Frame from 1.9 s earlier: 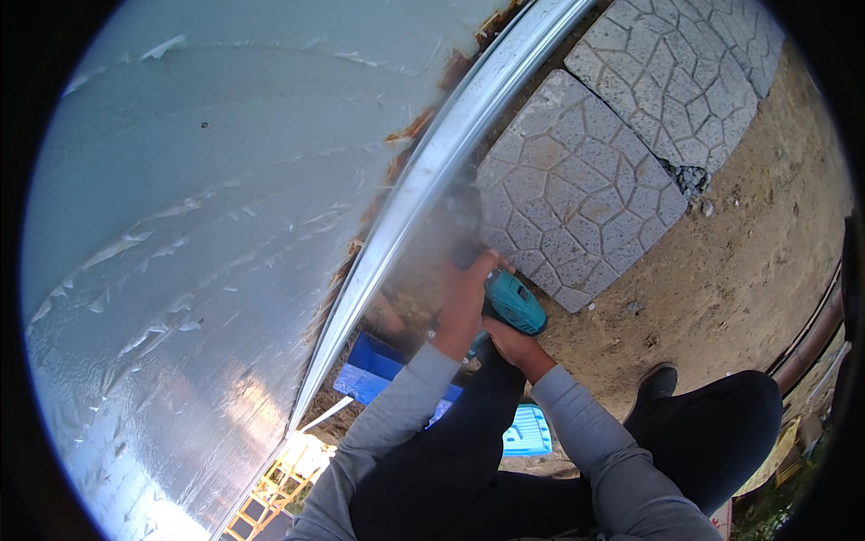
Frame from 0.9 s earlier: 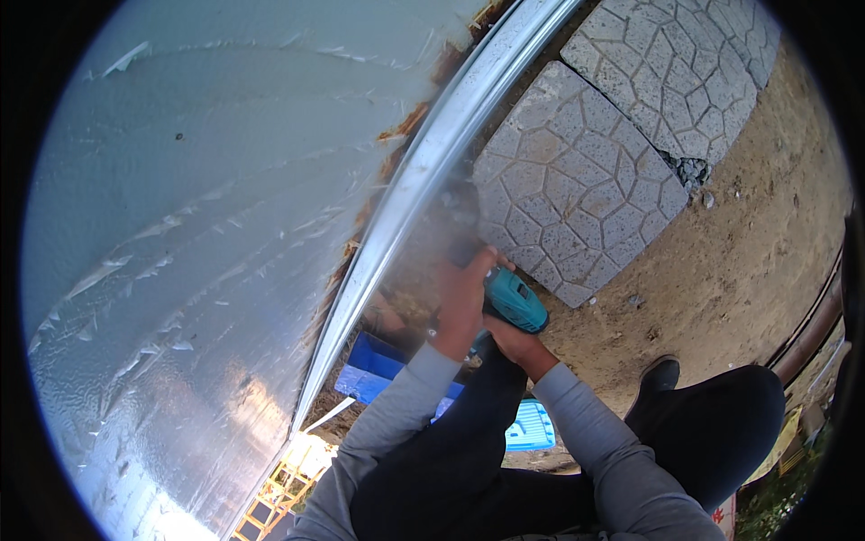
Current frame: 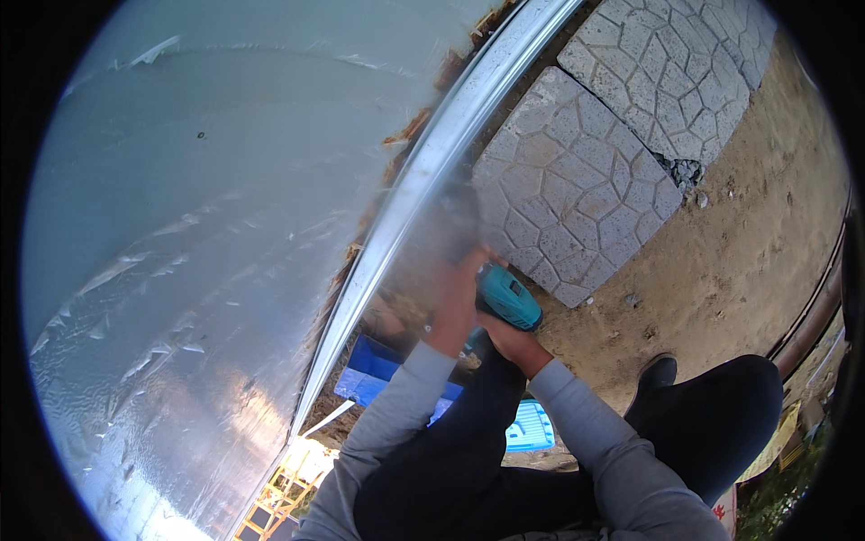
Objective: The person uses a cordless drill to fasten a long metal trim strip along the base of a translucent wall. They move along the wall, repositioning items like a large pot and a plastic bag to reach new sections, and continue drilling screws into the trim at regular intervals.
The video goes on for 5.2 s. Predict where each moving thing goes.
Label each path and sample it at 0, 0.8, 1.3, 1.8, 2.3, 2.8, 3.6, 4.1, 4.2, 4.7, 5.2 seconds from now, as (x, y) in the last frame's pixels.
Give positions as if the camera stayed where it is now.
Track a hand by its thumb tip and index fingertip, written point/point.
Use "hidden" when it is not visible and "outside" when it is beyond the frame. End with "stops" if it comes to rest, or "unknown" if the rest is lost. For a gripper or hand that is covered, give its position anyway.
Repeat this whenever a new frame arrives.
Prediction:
teal cordless drill: (501, 292) (498, 283) (496, 279) (526, 332) (761, 488) hidden hidden hidden hidden hidden hidden
left hand: (484, 242)/(488, 246) (476, 234)/(470, 227) (465, 229)/(445, 219) (448, 346)/(432, 320) outside outside unknown
right hand: (471, 312)/(470, 286) (464, 308)/(457, 289) (465, 304)/(459, 284) (501, 351)/(492, 347) (746, 501)/(742, 494) unknown

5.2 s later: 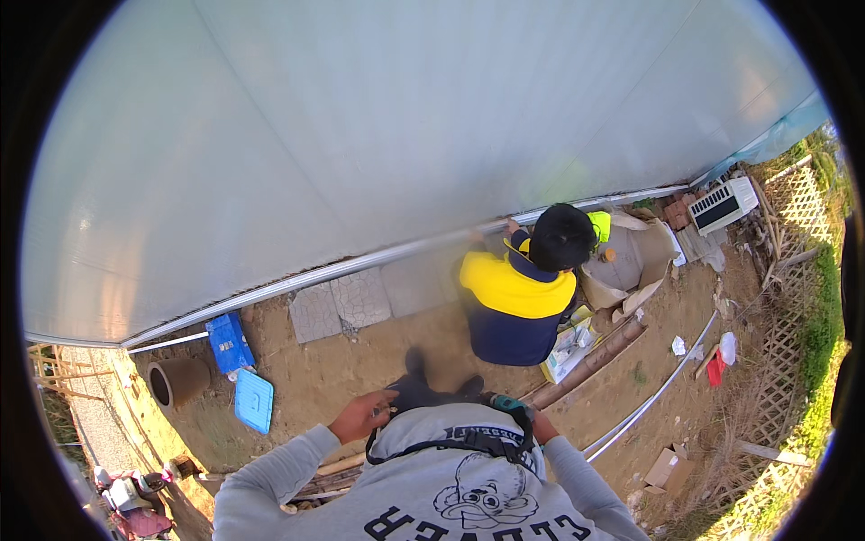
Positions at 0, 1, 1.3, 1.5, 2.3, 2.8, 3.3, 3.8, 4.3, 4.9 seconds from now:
teal cordless drill: (506, 404) (494, 388) (474, 285) (456, 266) (436, 288) (451, 274) (444, 279) (445, 275) stops
left hand: (392, 416)/(394, 403) (373, 341)/(370, 344) (381, 264)/(379, 263) (413, 251)/(413, 256) (423, 247)/(425, 252) (448, 241)/(450, 245) (436, 249)/(438, 251) (434, 245)/(436, 249) (433, 243)/(432, 246) (429, 242)/(430, 244)
right hand: (514, 418)/(516, 413) (493, 402)/(494, 392) (471, 298)/(477, 285) (449, 274)/(454, 265) (432, 291)/(435, 285) (444, 272)/(441, 274) (438, 279)/(435, 279) (439, 273)/(435, 274) stops

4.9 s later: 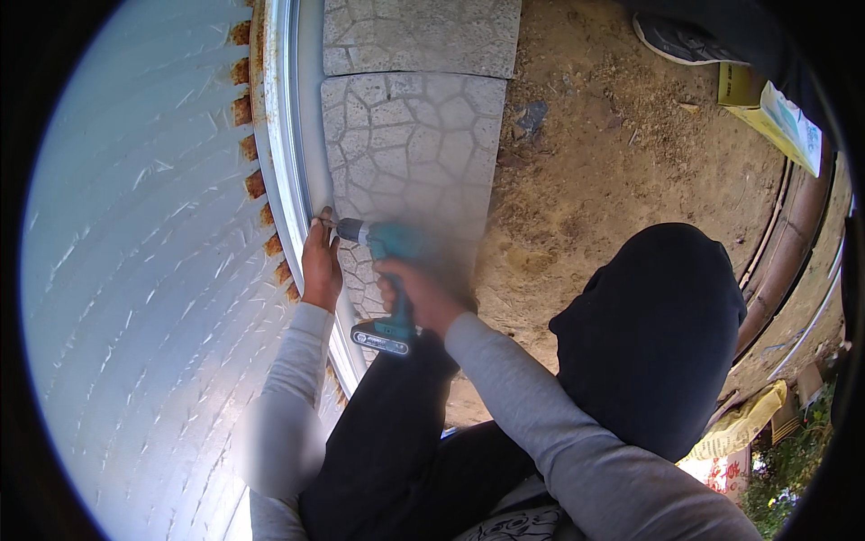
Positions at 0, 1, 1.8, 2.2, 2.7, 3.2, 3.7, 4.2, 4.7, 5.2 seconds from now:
teal cordless drill: (395, 245) (409, 243) (412, 241) (412, 241) (411, 243) stops
left hand: (314, 221)/(326, 207) (376, 223)/(384, 214) (384, 218)/(391, 214) (383, 217)/(388, 215) (379, 217)/(387, 215) (377, 217)/(385, 213) stops
right hand: (379, 264)/(380, 269) (393, 259)/(392, 266) (400, 261)/(404, 269) (398, 262)/(400, 269) stops

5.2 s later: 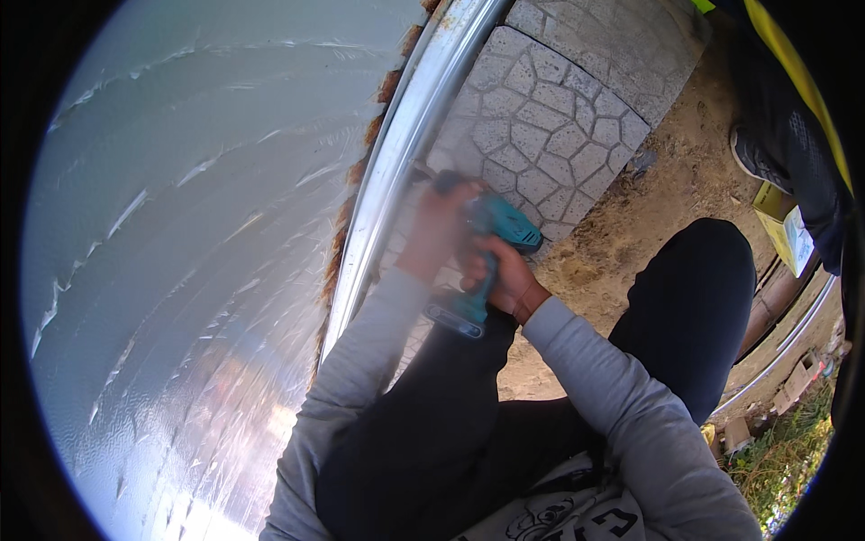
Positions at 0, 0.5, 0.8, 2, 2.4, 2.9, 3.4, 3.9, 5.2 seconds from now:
teal cordless drill: (500, 220) (492, 215) (494, 212) (652, 443) outside (702, 485) (693, 540) hidden hidden
left hand: (473, 185)/(476, 186) (467, 184)/(466, 179) (460, 179)/(463, 176) (652, 378)/(644, 390) unknown
right hand: (476, 236)/(474, 243) (472, 231)/(469, 240) (469, 230)/(466, 235) (617, 462)/(616, 456) outside (683, 492)/(687, 493) outside/(685, 536) outside unknown

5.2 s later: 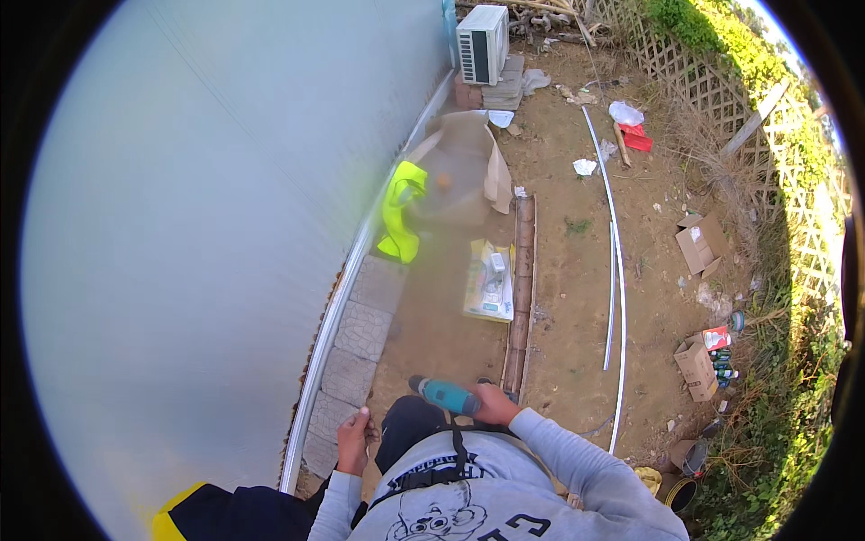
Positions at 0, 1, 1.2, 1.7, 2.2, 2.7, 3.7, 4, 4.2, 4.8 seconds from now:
teal cordless drill: (445, 395) (425, 292) (424, 278) (429, 256) (417, 250) (436, 259) (427, 310) (428, 317) (428, 317) (426, 279)
flattened yellow and white carton with white adapter: (489, 281) (489, 281) (489, 281) (489, 281) (489, 281) (489, 281) (481, 282) (475, 280) (481, 266) (456, 165)
left hand: (363, 410)/(371, 419) (370, 242)/(380, 249) (377, 228)/(387, 230) (381, 205)/(391, 207) (381, 198)/(391, 205) (440, 242)/(444, 252) (432, 311)/(429, 313) (433, 318)/(432, 319) (435, 316)/(433, 318) (430, 273)/(431, 281)
right hand: (463, 409)/(460, 394) (416, 308)/(420, 292) (418, 292)/(423, 281) (432, 265)/(432, 255) (427, 256)/(423, 239) (455, 275)/(458, 259) (501, 290)/(505, 293) (500, 289)/(500, 293) (508, 277)/(508, 280) (487, 166)/(494, 167)

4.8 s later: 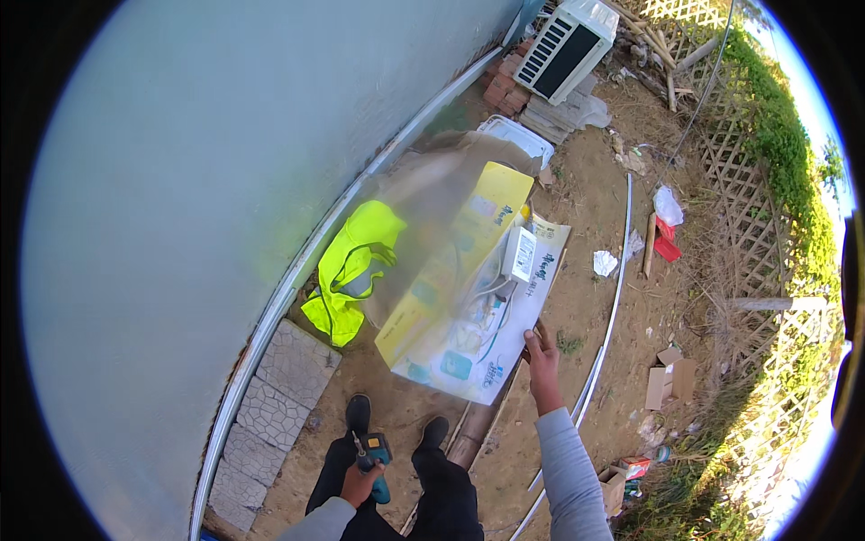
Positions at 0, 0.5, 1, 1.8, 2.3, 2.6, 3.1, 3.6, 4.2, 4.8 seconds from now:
teal cordless drill: (373, 468) (402, 467) (470, 464) (476, 450) (473, 437) (445, 441) (368, 456) (382, 376) (352, 312) (329, 331)
flattened yellow and white carton with white adapter: (472, 287) (422, 244) (422, 244) (592, 245) (613, 273) (613, 273) (613, 273) (613, 273) hidden hidden
large open cardboard box: (435, 210) (449, 236) (443, 238) (606, 254) (621, 281) (621, 281) (621, 281) (621, 281) (621, 281) hidden
neon yellow safety vest: (354, 270) (354, 270) (354, 270) (489, 229) (557, 221) (557, 221) (557, 221) (557, 221) (557, 221) hidden
left hand: (381, 467)/(378, 466) (405, 461)/(402, 462) (467, 465)/(466, 463) (485, 441)/(476, 442) (486, 434)/(480, 434) (458, 435)/(451, 436) (373, 450)/(377, 448) (362, 351)/(372, 353) (272, 308)/(285, 309) (268, 309)/(273, 309)
right hand: (527, 336)/(532, 324) (494, 288)/(518, 275) (509, 267)/(521, 265) (678, 289)/(674, 291) (567, 430)/(561, 415) (556, 463)/(548, 448) (523, 518)/(527, 508) (384, 385)/(378, 363) (343, 322)/(342, 317) (322, 339)/(320, 337)

